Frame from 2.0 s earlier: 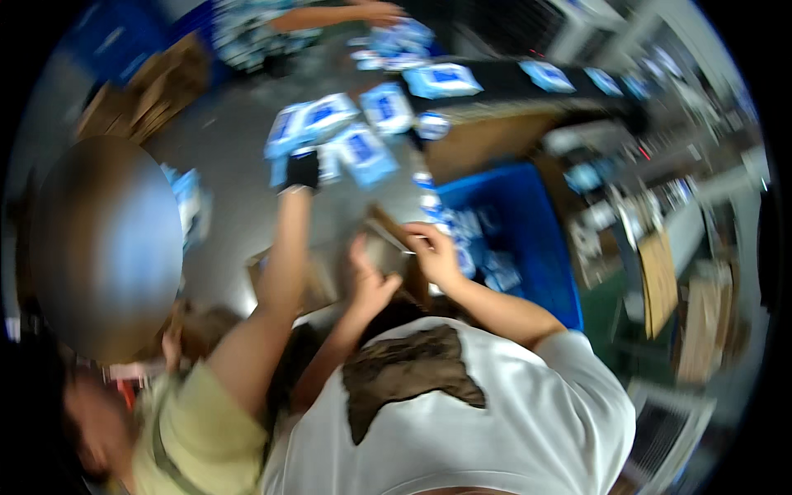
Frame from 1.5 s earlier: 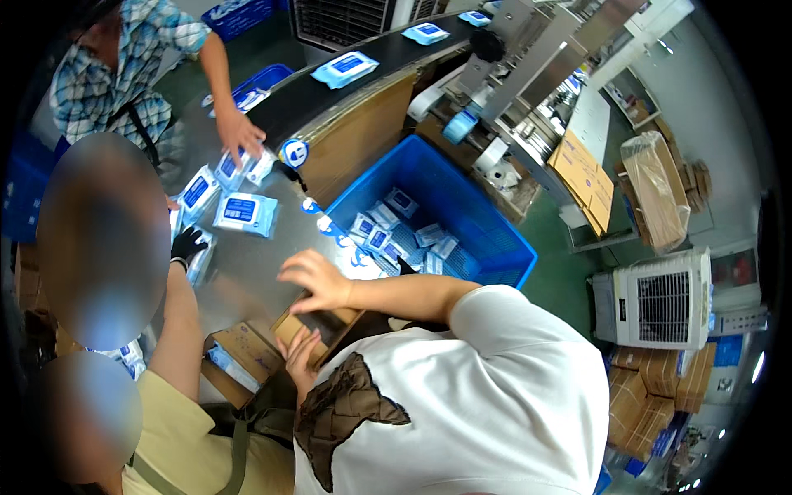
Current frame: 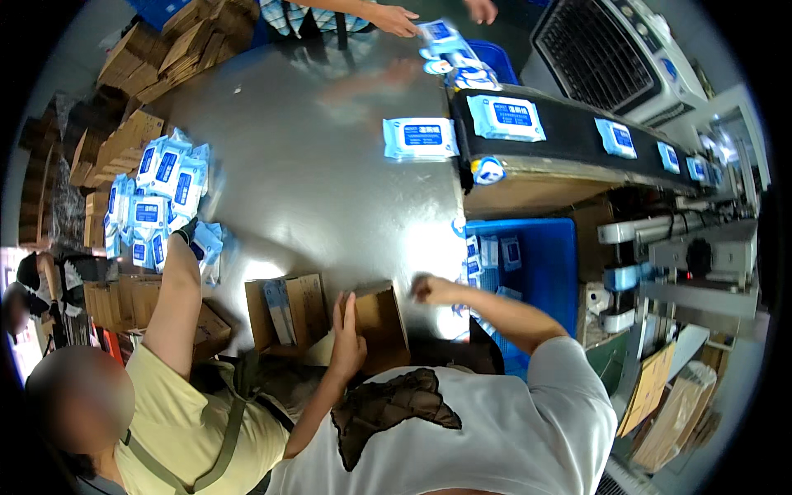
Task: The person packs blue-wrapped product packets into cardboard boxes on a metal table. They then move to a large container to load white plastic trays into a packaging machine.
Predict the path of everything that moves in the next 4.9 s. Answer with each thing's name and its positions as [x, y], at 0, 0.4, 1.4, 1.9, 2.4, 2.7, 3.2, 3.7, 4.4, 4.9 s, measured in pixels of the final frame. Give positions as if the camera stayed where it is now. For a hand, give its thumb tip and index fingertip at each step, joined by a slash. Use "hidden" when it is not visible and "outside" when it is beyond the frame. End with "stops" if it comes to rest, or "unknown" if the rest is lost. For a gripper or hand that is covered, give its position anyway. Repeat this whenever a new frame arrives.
small cardboard box: [375, 328] [377, 325] [381, 320] [374, 320] [385, 305] [393, 312] [295, 294] [312, 287] [298, 292] [291, 310]
bunch of blue wipe packets: hidden [429, 130] [354, 250] [392, 317] [388, 295] [398, 310] [289, 286] [301, 273] [297, 281] [296, 307]
small cardboard box: [648, 386] [648, 386] [648, 386] [648, 386] [648, 386] [648, 386] [648, 386] [655, 395] [657, 368] [658, 393]
left hand: [353, 334]/[351, 291] [356, 340]/[353, 300] [369, 313]/[360, 277] [377, 279]/[367, 261] [376, 252]/[371, 252] [382, 273]/[371, 262] [319, 295]/[309, 276] [313, 287]/[310, 266] [332, 288]/[306, 264] [370, 304]/[364, 284]
right hand: [414, 298]/[415, 294] [435, 116]/[425, 93] [385, 257]/[365, 212] [404, 316]/[431, 252] [393, 310]/[407, 275] [430, 310]/[435, 281] [466, 299]/[476, 274] [642, 366]/[651, 369] [647, 386]/[649, 384] [664, 391]/[671, 377]

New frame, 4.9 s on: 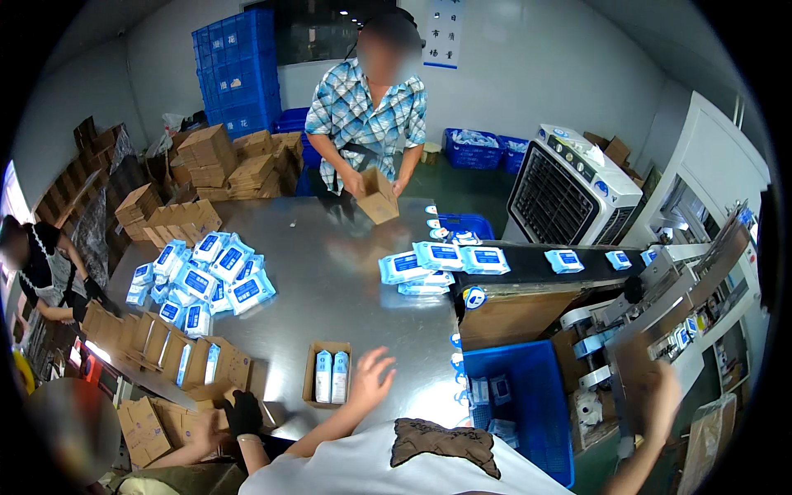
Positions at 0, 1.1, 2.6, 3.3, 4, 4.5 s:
small cardboard box: [641, 377] [415, 395] [399, 395] [387, 389] [396, 393] [400, 390]
bunch of blue wipe packets: hidden hidden hidden [400, 277] [427, 350] [439, 354]
left hand: [397, 377]/[394, 360] [414, 395]/[372, 377] [385, 381]/[377, 378] [377, 394]/[373, 384] [385, 375]/[375, 371] [395, 360]/[384, 363]
right hand: [649, 379]/[651, 369] [436, 399]/[435, 385] [432, 333]/[427, 313] [407, 281]/[408, 265] [435, 368]/[428, 328] [444, 353]/[448, 330]

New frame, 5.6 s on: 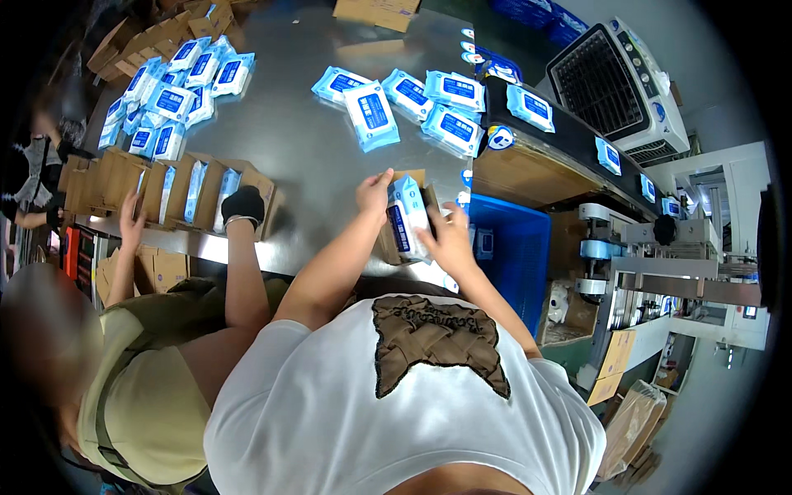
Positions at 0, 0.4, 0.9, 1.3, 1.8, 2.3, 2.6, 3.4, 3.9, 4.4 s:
small cardboard box: [407, 218] [396, 218] [391, 223] [321, 202] [227, 167] [217, 174] stops
bunch of blue wipe packets: [407, 218] [394, 200] [392, 211] [323, 198] [215, 150] hidden hidden [204, 170] stops
small cardboard box: [613, 365] [613, 365] [613, 365] [613, 365] [613, 365] [613, 366] [606, 370] [438, 246] [430, 234] [426, 234]
left hand: [392, 170]/[389, 176] [423, 215]/[416, 197] [405, 243]/[402, 223] [330, 221]/[329, 207] [217, 172]/[203, 164] [396, 232]/[408, 208] [394, 245]/[403, 228] [396, 211]/[372, 210] [423, 250]/[385, 208] [408, 235]/[399, 198]
right hand: [416, 237]/[441, 199] [410, 248]/[427, 205] [411, 250]/[415, 211] [387, 243]/[380, 225] [507, 270]/[506, 265] [588, 345]/[615, 344] [600, 360]/[603, 357] [466, 259]/[461, 252] [453, 223]/[453, 207] [436, 226]/[438, 215]

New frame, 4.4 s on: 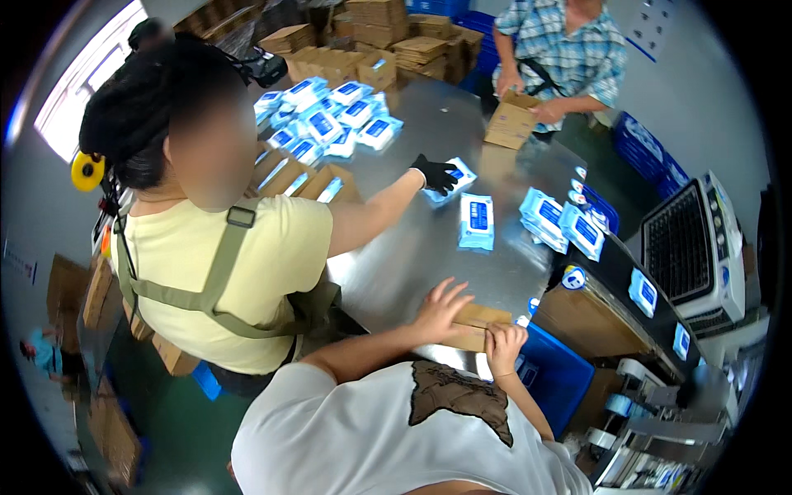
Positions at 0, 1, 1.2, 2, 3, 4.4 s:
small cardboard box: [476, 329] [454, 315] [461, 309] [470, 304] [457, 322] [468, 327]
bunch of blue wipe packets: hidden [583, 221] [581, 236] [484, 213] [505, 312] [490, 311]
left hand: [462, 329]/[468, 295] [435, 292]/[430, 290] [439, 295]/[433, 293] [461, 298]/[454, 293] [461, 289]/[453, 287] [475, 297]/[483, 295]
right hand: [488, 331]/[494, 322] [513, 270]/[517, 247] [573, 246]/[587, 220] [482, 241]/[483, 213] [493, 336]/[526, 300] [467, 333]/[497, 307]

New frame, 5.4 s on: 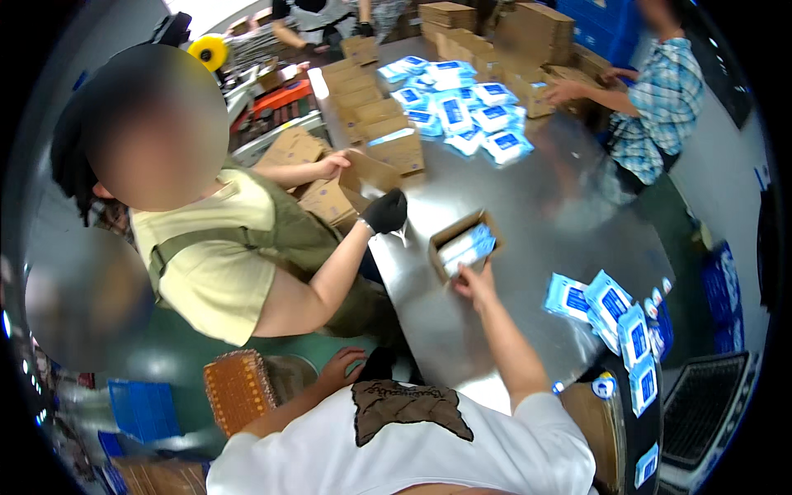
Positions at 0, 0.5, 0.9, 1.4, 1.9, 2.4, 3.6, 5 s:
small cardboard box: [464, 247] [444, 156] hidden hidden hidden hidden hidden hidden
bunch of blue wipe packets: [468, 249] [445, 151] hidden hidden hidden hidden hidden hidden
stack of flattened cardboard boxes: hidden hidden [231, 239] [231, 239] [231, 239] [243, 249] [246, 319] [344, 439]
left hand: [364, 367]/[367, 356] [320, 380]/[319, 366] [287, 336]/[286, 324] [273, 389]/[271, 387] [231, 307]/[230, 313] [225, 260]/[240, 268] [229, 295]/[242, 304] [391, 392]/[387, 410]
right hand: [459, 264]/[481, 252] [438, 228]/[440, 223] [455, 338]/[465, 328] [402, 343]/[409, 334] [307, 326]/[316, 322] [289, 260]/[290, 261] unknown

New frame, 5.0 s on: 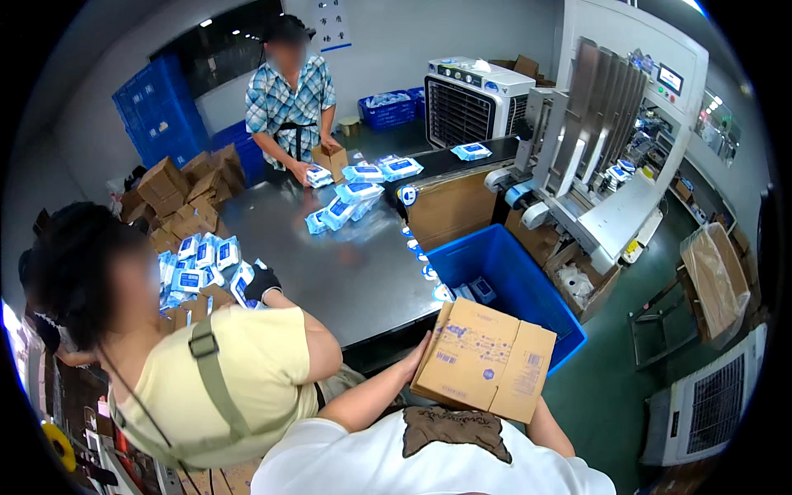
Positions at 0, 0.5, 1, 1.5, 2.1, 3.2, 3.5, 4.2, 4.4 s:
stack of flattened cardboard boxes: [486, 359] [429, 287] [407, 264] [418, 260] [416, 290] stops
small cardboard box: hidden hidden hidden hidden [412, 209] [425, 218] [421, 212] [412, 224] [410, 222]
left hand: [429, 332]/[451, 341] [381, 292]/[403, 291] [364, 277]/[380, 276] [363, 277]/[362, 285] [346, 205]/[349, 210] [420, 222]/[390, 204] [392, 210]/[377, 206] [404, 220]/[408, 197] [405, 222]/[408, 200]

